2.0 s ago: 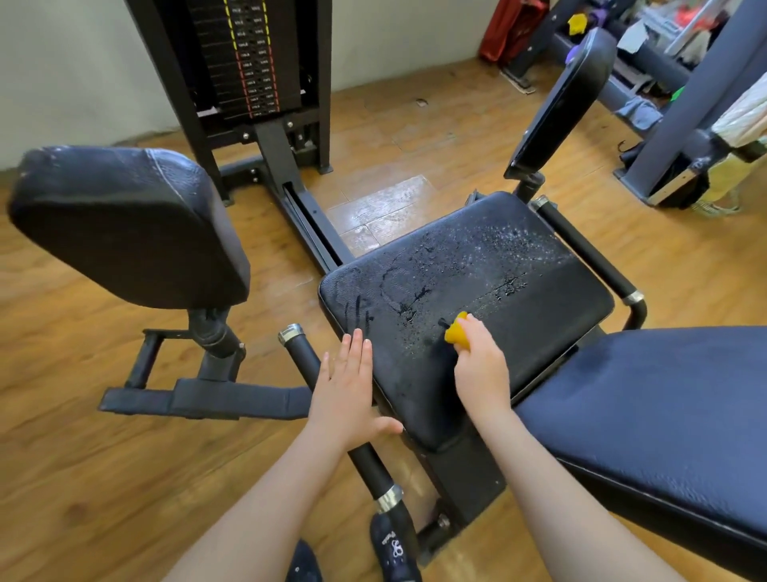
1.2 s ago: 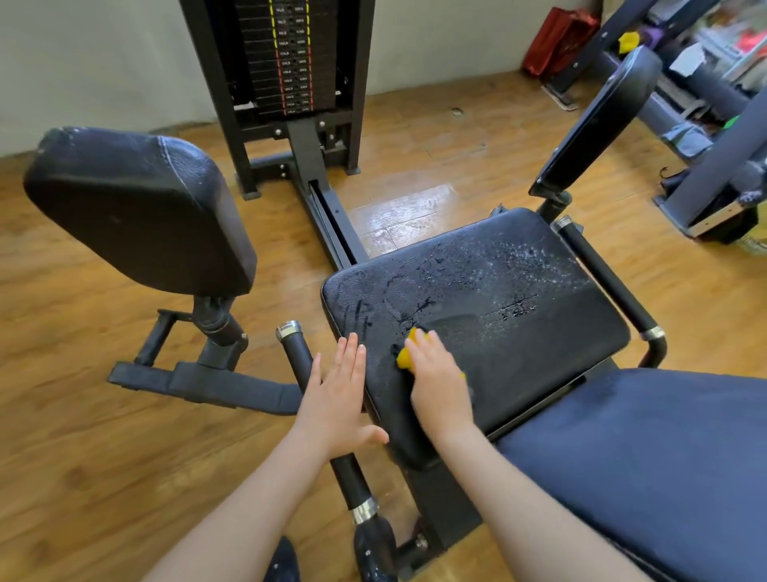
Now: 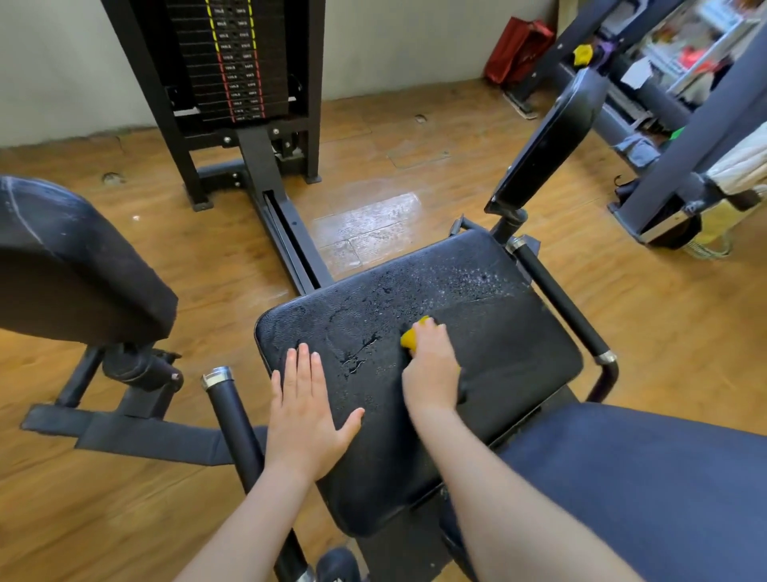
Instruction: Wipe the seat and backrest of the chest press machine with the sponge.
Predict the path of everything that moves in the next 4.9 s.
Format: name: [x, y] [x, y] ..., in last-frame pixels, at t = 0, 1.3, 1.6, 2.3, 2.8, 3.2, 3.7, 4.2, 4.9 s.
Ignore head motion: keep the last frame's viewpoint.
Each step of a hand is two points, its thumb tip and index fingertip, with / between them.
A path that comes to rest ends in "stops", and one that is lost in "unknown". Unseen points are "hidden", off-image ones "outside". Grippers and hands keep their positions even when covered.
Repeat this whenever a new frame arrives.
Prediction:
yellow sponge with black trim: [413, 336] [310, 398] [305, 388] [292, 311] [304, 392] [270, 327] [310, 287] [324, 356] [329, 313]
left hand: [355, 409]/[308, 370] [325, 465]/[260, 394] [328, 466]/[258, 397] [328, 466]/[260, 397] [328, 465]/[265, 395] [328, 468]/[274, 396] [328, 465]/[274, 394] [328, 466]/[273, 394] [334, 355]/[287, 322]
right hand: [425, 351]/[420, 319] [328, 430]/[307, 395] [319, 398]/[301, 369] [318, 319]/[282, 298] [346, 389]/[298, 393] [296, 333]/[258, 317] [324, 296]/[304, 274] [339, 369]/[317, 348] [344, 320]/[322, 295]

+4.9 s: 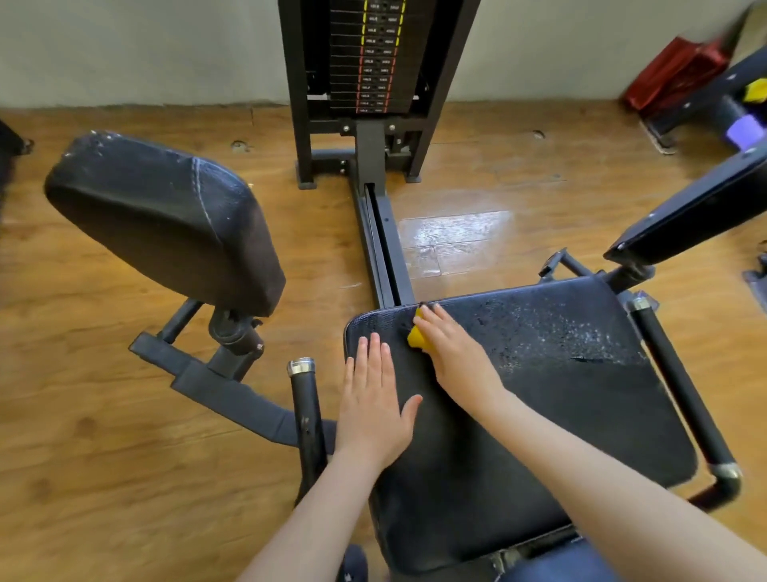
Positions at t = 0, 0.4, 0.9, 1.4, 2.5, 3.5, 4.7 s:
yellow sponge with black trim: [418, 332] [499, 293] [500, 302] [523, 309] [542, 316] [624, 346] [478, 336]
left hand: [418, 381]/[379, 333] [412, 395]/[376, 355] [409, 394]/[376, 351] stops
right hand: [431, 345]/[416, 313] [501, 300]/[493, 284] [507, 310]/[502, 283] [533, 327]/[525, 293] [556, 327]/[547, 298] [629, 354]/[627, 343] [503, 341]/[481, 310]

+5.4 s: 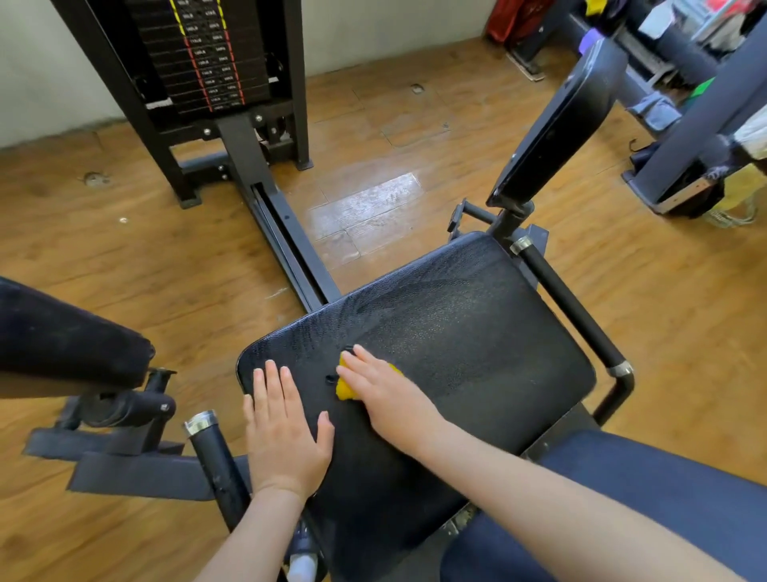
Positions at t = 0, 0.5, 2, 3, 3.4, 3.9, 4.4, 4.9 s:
yellow sponge with black trim: [348, 382] [469, 251] [281, 440] [348, 522] [341, 548] outside [299, 523] [245, 404]
left hand: [319, 411]/[278, 378] [318, 413]/[280, 378] [277, 512]/[233, 479] outside/[267, 546] outside/[277, 540] outside/[244, 557] outside/[247, 550] outside/[251, 550]
right hand: [377, 389]/[343, 369] [478, 257]/[473, 245] [309, 454]/[263, 432] [355, 539]/[346, 504] [342, 559]/[334, 530] outside/[293, 569] [288, 535]/[282, 517] [236, 420]/[226, 392]

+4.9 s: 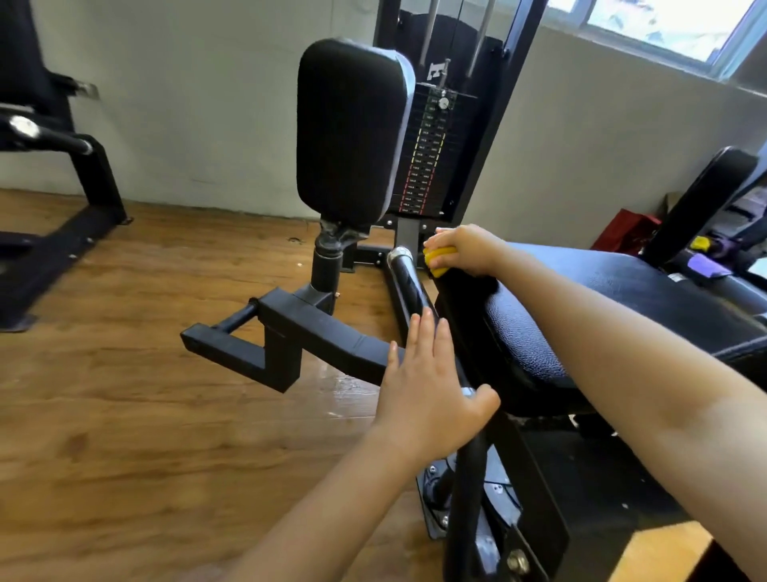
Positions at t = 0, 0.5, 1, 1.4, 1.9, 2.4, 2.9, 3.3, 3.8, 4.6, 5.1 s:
yellow sponge with black trim: [437, 259] [443, 287] [503, 377] [527, 378] [547, 387] [570, 382] [517, 364] [541, 233] [465, 237] [599, 252] [670, 281]
left hand: [485, 380]/[443, 307] [485, 381]/[443, 310] [485, 379]/[444, 309] [482, 378]/[444, 310] [480, 376]/[446, 311] [480, 375]/[444, 309] [484, 371]/[440, 306] [474, 234]/[432, 202] [485, 224]/[451, 206] [562, 263]/[530, 234] [574, 267]/[539, 237]
right hand: [429, 264]/[425, 250] [433, 288]/[431, 283] [491, 376]/[479, 351] [520, 392]/[517, 351] [526, 407]/[543, 351] [565, 388]/[566, 346] [513, 374]/[506, 335] [535, 215]/[524, 220] [455, 231]/[459, 242] [591, 249]/[597, 255] [657, 270]/[654, 276]

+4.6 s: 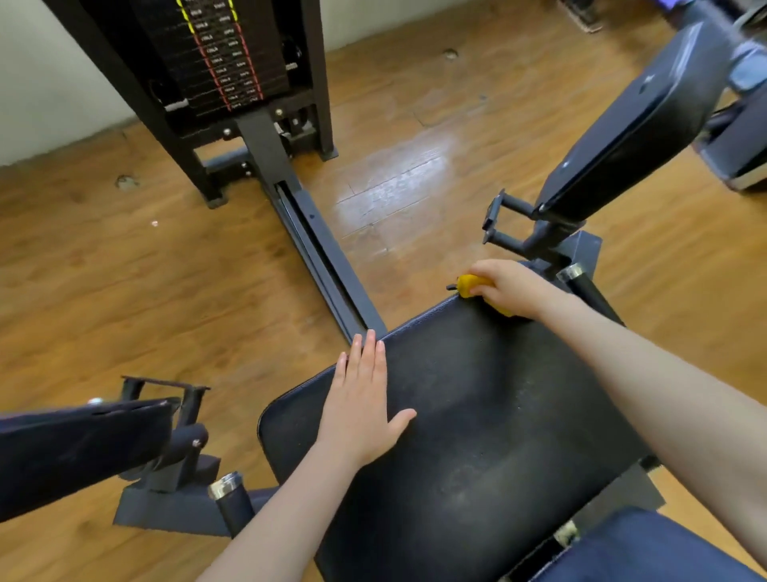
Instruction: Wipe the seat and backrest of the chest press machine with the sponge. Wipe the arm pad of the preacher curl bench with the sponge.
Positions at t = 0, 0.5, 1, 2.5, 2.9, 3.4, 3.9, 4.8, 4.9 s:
yellow sponge with black trim: [476, 288] [560, 300] [643, 415] [315, 556] outside hidden hidden hidden hidden
left hand: [417, 395]/[380, 329] [433, 393]/[392, 326] [432, 395]/[394, 327] outside/[283, 502] outside unknown
right hand: [466, 288]/[475, 290] [546, 291]/[547, 278] [629, 404]/[629, 393] outside/[310, 523] outside unknown

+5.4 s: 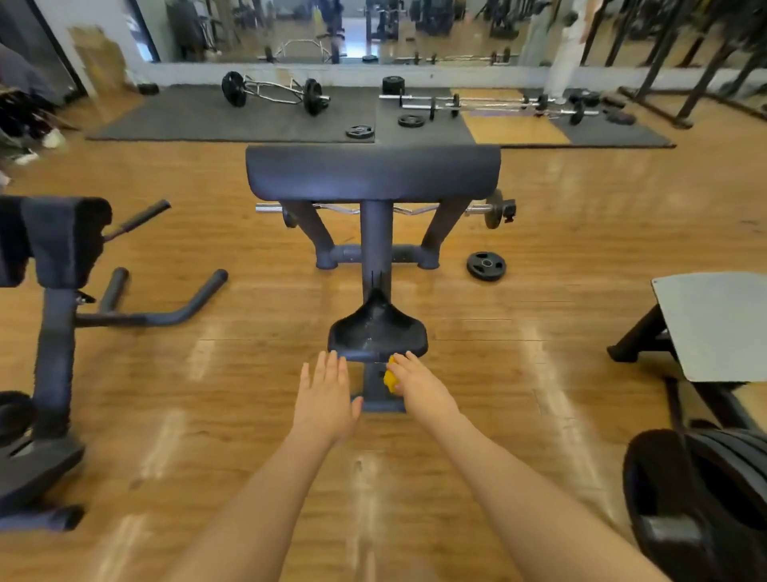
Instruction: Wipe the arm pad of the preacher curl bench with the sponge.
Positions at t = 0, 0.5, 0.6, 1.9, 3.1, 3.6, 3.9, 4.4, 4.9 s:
yellow sponge with black trim: [392, 378] [397, 314] [398, 319] [405, 321] [412, 314] [388, 343] [401, 315] [382, 340] [394, 316]
left hand: [361, 390]/[341, 350] [371, 314]/[359, 291] [373, 319]/[363, 297] [370, 327]/[366, 310] stops
right hand: [403, 383]/[386, 356] [408, 319]/[393, 299] [408, 323]/[394, 303] [405, 323]/[402, 314] [408, 313]/[409, 307] [388, 348]/[384, 338] [399, 313]/[399, 306] [382, 341]/[378, 334] [394, 317]/[393, 308]

